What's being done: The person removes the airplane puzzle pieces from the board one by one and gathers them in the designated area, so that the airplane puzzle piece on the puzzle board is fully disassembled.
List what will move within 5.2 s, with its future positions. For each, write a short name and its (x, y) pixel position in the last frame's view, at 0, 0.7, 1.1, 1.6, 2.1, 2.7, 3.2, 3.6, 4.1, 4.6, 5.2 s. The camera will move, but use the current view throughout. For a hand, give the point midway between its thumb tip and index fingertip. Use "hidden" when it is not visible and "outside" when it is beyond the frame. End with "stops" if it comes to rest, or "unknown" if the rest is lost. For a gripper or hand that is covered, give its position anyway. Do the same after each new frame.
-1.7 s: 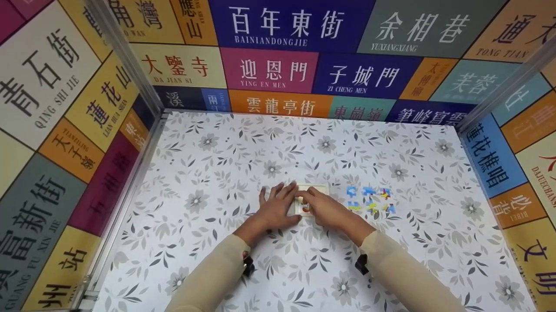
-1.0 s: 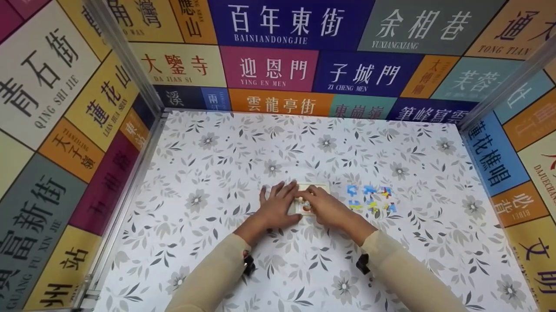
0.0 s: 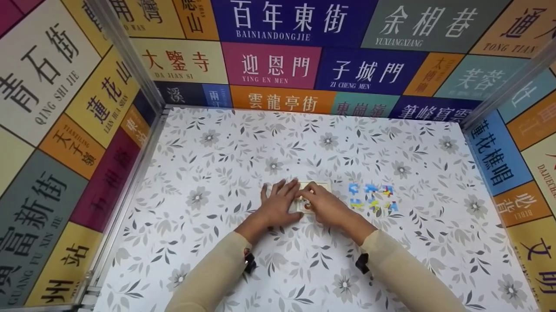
white and red puzzle piece: (306, 205) (306, 204) (305, 204) (308, 201) (329, 205) (348, 208) (355, 216) (357, 219) (357, 219) hidden hidden
right hand: (308, 196) (309, 197) (305, 197) (311, 194) (332, 196) (352, 200) (361, 211) (362, 215) (363, 216) (363, 215) (353, 208)

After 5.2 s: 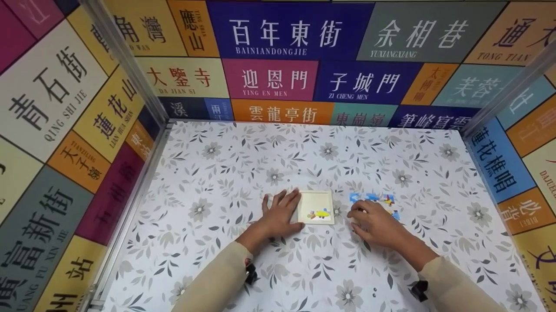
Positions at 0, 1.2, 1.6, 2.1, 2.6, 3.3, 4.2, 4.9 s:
yellow and orange puzzle piece: (312, 215) (312, 215) (312, 215) (313, 215) (314, 215) (315, 215) (316, 214) (324, 217)
right hand: (354, 218) (321, 208) (319, 210) (319, 213) (320, 215) (320, 216) (320, 215) (329, 215)

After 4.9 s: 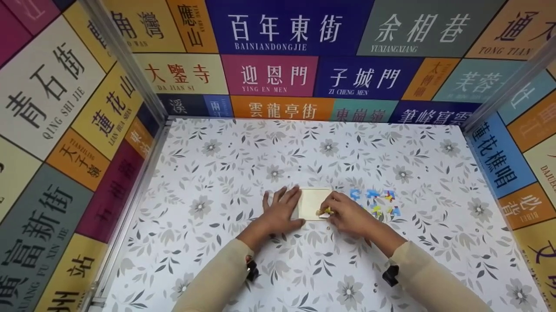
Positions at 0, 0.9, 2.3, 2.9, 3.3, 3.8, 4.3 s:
yellow and orange puzzle piece: (325, 213) (352, 221) (380, 228) (377, 228) (375, 227) (373, 226) hidden
right hand: (329, 211) (357, 218) (388, 227) (385, 227) (386, 226) (377, 222) (352, 212)

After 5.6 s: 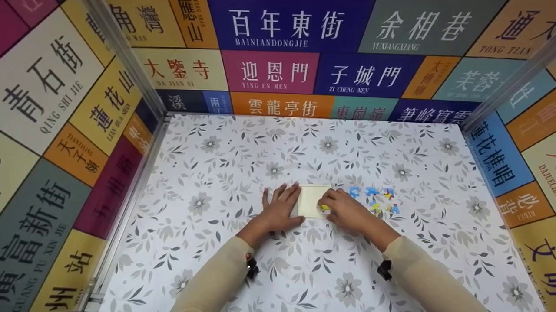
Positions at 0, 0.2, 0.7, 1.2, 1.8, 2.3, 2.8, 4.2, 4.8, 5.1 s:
yellow and white puzzle piece: (325, 208) (325, 208) (326, 208) (326, 208) (326, 207) (334, 206) (345, 208) (394, 220) stops
right hand: (327, 207) (328, 208) (328, 207) (328, 208) (327, 204) (335, 203) (347, 205) (393, 217) (401, 228) (399, 227)

